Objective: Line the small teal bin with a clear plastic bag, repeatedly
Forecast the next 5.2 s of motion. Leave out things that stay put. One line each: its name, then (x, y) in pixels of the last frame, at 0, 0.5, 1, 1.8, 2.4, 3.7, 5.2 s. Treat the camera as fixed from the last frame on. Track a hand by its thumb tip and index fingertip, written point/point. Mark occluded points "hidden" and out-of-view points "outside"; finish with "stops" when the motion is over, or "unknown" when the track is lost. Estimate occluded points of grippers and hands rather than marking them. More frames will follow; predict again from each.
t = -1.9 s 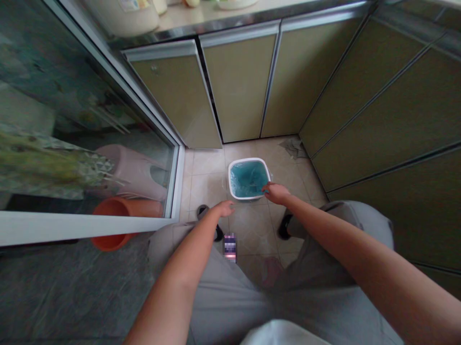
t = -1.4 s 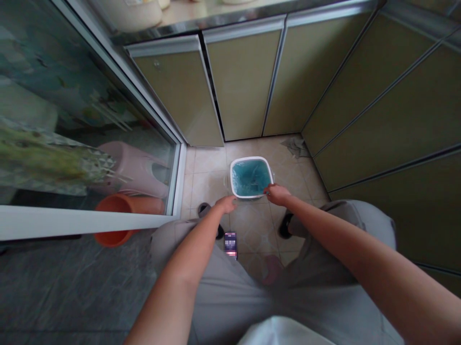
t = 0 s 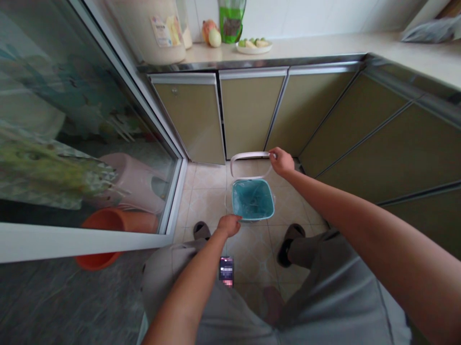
clear plastic bag: (252, 199) (252, 199) (252, 199) (252, 199) (256, 203) (347, 275) (259, 251)
left hand: (238, 223)/(242, 218) (237, 223)/(241, 217) (231, 211)/(233, 210) (226, 200)/(226, 202) (228, 198)/(226, 206) (198, 244)/(213, 230) (235, 249)/(230, 252)
right hand: (271, 155)/(269, 153) (270, 162)/(266, 149) (284, 170)/(283, 165) (277, 192)/(275, 194) (280, 201)/(283, 205) outside/(450, 246) (290, 249)/(296, 246)

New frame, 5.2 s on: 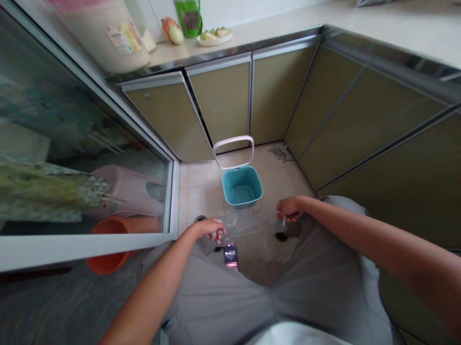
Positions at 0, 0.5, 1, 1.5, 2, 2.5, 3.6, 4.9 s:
white hinged bin rim: (234, 152) (234, 152) (234, 152) (234, 152) (233, 152) (237, 170) (242, 185) (242, 185)
clear plastic bag: (250, 228) (245, 218) stops
left hand: (228, 230)/(225, 234) (217, 198)/(214, 201) (220, 195)/(218, 199) (224, 197)/(217, 196) (218, 196)/(214, 190) (219, 192)/(216, 186) (218, 190)/(216, 184) (145, 185)/(174, 198)
right hand: (277, 222)/(282, 218) (275, 195)/(277, 195) (272, 186)/(273, 186) (271, 171)/(274, 170) (251, 145)/(248, 135) (255, 172)/(254, 169) (273, 193)/(271, 189) (427, 88)/(346, 153)

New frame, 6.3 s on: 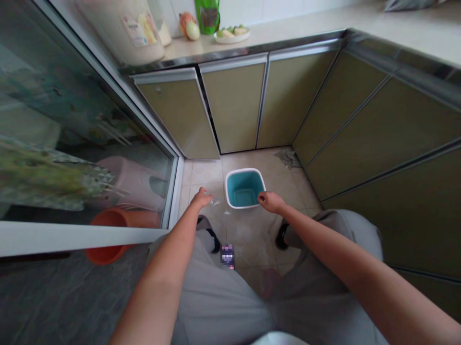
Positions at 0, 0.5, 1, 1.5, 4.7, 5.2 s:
white hinged bin rim: (245, 188) (245, 188) (243, 184) (237, 162) (240, 152) (240, 152)
clear plastic bag: (245, 223) (245, 223) (245, 223) (245, 223) hidden (264, 217)
left hand: (213, 195)/(206, 191) (215, 203)/(211, 198) (217, 200)/(214, 201) (218, 200)/(214, 199) unknown
right hand: (259, 199)/(258, 201) (260, 207)/(257, 204) (262, 196)/(258, 196) (251, 158)/(253, 157) unknown

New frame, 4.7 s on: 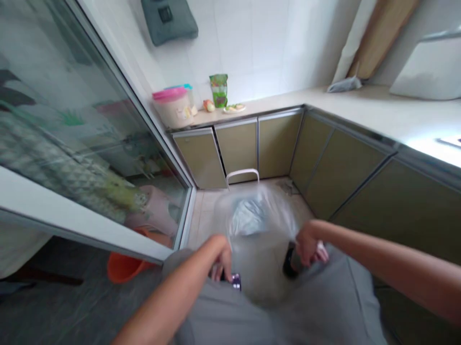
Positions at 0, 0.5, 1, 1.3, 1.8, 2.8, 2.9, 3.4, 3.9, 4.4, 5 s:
clear plastic bag: hidden (258, 213) (248, 192) (245, 193) (250, 196) (250, 198) (251, 198) (244, 196) (248, 203) stops

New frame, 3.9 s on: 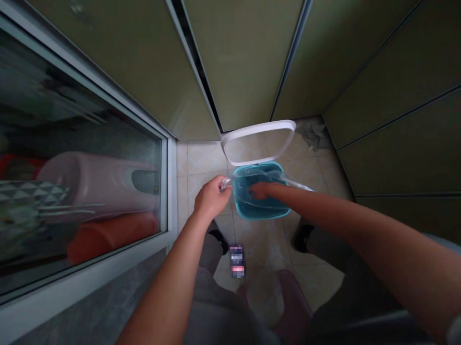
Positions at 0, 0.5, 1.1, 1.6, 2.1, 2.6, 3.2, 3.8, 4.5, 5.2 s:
white hinged bin rim: (258, 143) (258, 143) (258, 143) (258, 143) (258, 143) (258, 143) (258, 143) (258, 143) (257, 144) (263, 194)
clear plastic bag: (259, 188) (267, 202) (266, 202) (262, 198) (263, 198) (265, 200) (262, 191) stops
left hand: (230, 187)/(229, 184) (247, 208)/(252, 200) (236, 214)/(239, 214) (235, 220)/(237, 220) (232, 202)/(232, 205) (235, 196)/(232, 189) (228, 174)/(228, 176) (233, 170)/(233, 170) (219, 150)/(223, 152) (239, 211)/(236, 197)
right hand: (254, 196)/(251, 194) (295, 213)/(285, 204) (299, 213)/(295, 213) (296, 213)/(293, 214) (290, 193)/(288, 195) (295, 183)/(298, 179) (284, 169)/(283, 171) (280, 168)/(278, 170) (294, 147)/(288, 138) (294, 199)/(287, 195)

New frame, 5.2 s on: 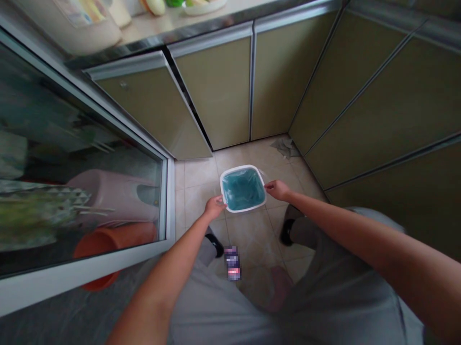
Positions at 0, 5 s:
white hinged bin rim: (243, 188) (244, 197)
left hand: (227, 205)/(224, 195) (237, 225)/(229, 231)
right hand: (268, 191)/(263, 189) (273, 215)/(272, 219)

